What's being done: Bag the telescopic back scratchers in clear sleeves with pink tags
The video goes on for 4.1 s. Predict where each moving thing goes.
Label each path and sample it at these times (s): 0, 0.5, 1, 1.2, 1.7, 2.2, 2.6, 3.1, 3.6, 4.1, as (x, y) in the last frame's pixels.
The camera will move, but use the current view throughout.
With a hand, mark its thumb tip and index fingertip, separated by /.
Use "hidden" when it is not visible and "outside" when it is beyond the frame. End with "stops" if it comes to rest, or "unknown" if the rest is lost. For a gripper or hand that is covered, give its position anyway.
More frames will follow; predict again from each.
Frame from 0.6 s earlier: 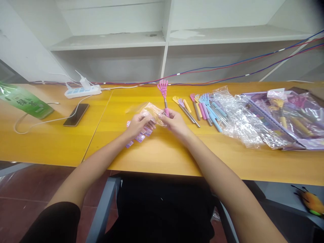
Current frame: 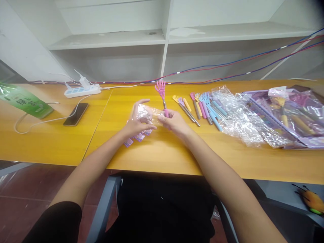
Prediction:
pink telescopic back scratcher: (165, 104) (164, 104) (175, 107) (178, 101) (171, 106) (168, 108) (163, 112) (157, 112) (152, 108) (154, 108)
clear plastic sleeve: (145, 114) (140, 114) (136, 106) (140, 106) (142, 107) (141, 108) (141, 111) (135, 109) stops
left hand: (157, 129)/(147, 103) (155, 121)/(151, 111) (147, 109)/(139, 100) (147, 109)/(139, 101) (148, 111)/(140, 102) (149, 112)/(142, 103) (153, 116)/(146, 106) (148, 110)/(142, 106) stops
right hand: (156, 116)/(164, 120) (155, 115)/(164, 118) (178, 101)/(184, 113) (181, 99)/(180, 107) (173, 106)/(175, 109) (170, 108)/(172, 111) (164, 112)/(167, 115) (161, 116)/(165, 117) (164, 112)/(168, 113) (168, 110)/(168, 110)

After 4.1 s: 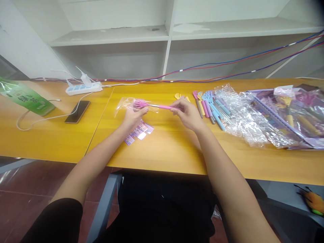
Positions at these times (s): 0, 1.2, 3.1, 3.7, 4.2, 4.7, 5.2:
pink telescopic back scratcher: (156, 106) (151, 109) hidden (133, 110) (137, 114) stops
clear plastic sleeve: (136, 106) (130, 111) hidden (130, 109) (131, 112) stops
left hand: (150, 108)/(144, 104) (154, 112)/(148, 110) unknown
right hand: (171, 109)/(170, 108) (164, 110)/(172, 107) (167, 112)/(165, 111) (159, 119)/(160, 118) (160, 119)/(160, 119) (157, 122)/(159, 116) (156, 122)/(161, 122)

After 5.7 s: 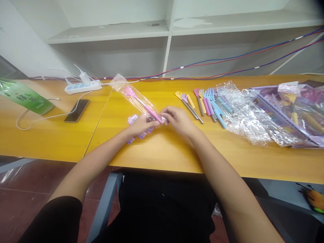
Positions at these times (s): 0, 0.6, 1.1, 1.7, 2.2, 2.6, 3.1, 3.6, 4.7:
pink telescopic back scratcher: (144, 105) (166, 120) (158, 135) (156, 141) (145, 138) (144, 138) (144, 140) (146, 142) (147, 147)
clear plastic sleeve: (139, 101) (168, 116) (158, 131) (156, 136) (145, 134) (144, 134) (144, 135) (146, 138) (148, 143)
pink paper tag: (149, 128) (149, 128) (149, 128) (149, 128) (150, 126) (154, 123) (156, 126) (169, 104) (160, 111)
left hand: (160, 124)/(157, 124) (158, 143)/(158, 143) (155, 113)/(154, 104) (157, 116)/(155, 101) (146, 111)/(148, 96) (146, 112)/(149, 97) (148, 113)/(151, 98) (149, 114)/(155, 103) (150, 112)/(160, 108)
right hand: (160, 114)/(162, 117) (169, 102)/(170, 96) (154, 121)/(156, 118) (153, 125)/(151, 124) (148, 130)/(148, 124) (155, 128)/(155, 121) (153, 131)/(156, 128) (170, 102)/(169, 108) (164, 110)/(163, 109)

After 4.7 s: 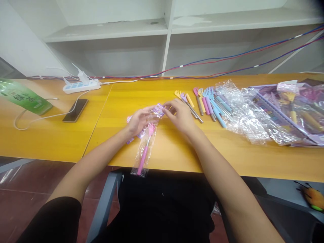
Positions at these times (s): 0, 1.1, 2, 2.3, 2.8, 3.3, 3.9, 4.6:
pink telescopic back scratcher: (146, 146) (147, 146) (146, 146) (148, 145) (149, 146) (149, 146) (154, 145) (153, 148)
clear plastic sleeve: (147, 142) (147, 142) (147, 142) (149, 142) (149, 142) (150, 143) (154, 142) (153, 144)
left hand: (149, 111)/(159, 107) (149, 112)/(159, 107) (153, 114)/(159, 104) (158, 120)/(157, 101) (158, 116)/(157, 109) (157, 117)/(157, 111) (155, 116)/(156, 111) (156, 114)/(154, 113)
right hand: (163, 109)/(162, 109) (162, 113)/(157, 113) (160, 113)/(160, 106) (162, 111)/(161, 112) (161, 112)/(158, 113) (160, 113)/(158, 115) (164, 118)/(160, 119) (156, 115)/(157, 110)

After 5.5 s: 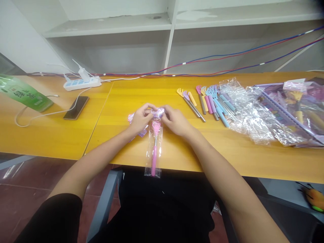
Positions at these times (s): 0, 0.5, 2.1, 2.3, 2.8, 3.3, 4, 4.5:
pink telescopic back scratcher: (155, 146) (157, 147) (308, 111) stops
clear plastic sleeve: (155, 143) (157, 144) (307, 108) stops
pink paper tag: (158, 113) (159, 112) (298, 82) stops
yellow-claw back scratcher with metal shaft: (188, 103) (188, 103) (188, 103) (188, 103) (188, 103) (186, 103) (191, 95) (195, 94)
left hand: (156, 114)/(156, 111) (157, 115)/(158, 112) (150, 109)/(153, 108) (151, 111)/(154, 110) (154, 114)/(157, 115) (154, 115)/(157, 115) (155, 117)/(158, 117) (156, 117)/(159, 118)
right hand: (161, 115)/(158, 113) (158, 115)/(159, 113) (314, 68)/(311, 69) (232, 81)/(226, 81) (197, 99)/(198, 99) (186, 107)/(189, 108) (190, 98)/(193, 99) (194, 101)/(197, 101)

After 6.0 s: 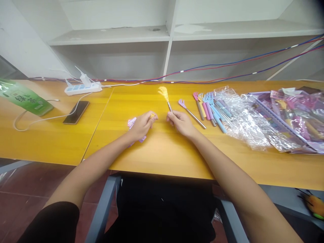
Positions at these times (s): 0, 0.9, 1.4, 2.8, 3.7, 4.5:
yellow-claw back scratcher with metal shaft: (170, 107) (189, 104) (187, 105) (186, 110) (184, 108) (178, 117)
yellow handle grip: (152, 116) (156, 119) (156, 120) (157, 122) (155, 119) (154, 120)
right hand: (167, 112)/(168, 121) (189, 98)/(182, 106) (186, 99)/(178, 110) (183, 102)/(176, 114) (196, 94)/(182, 106) (196, 97)/(191, 106)

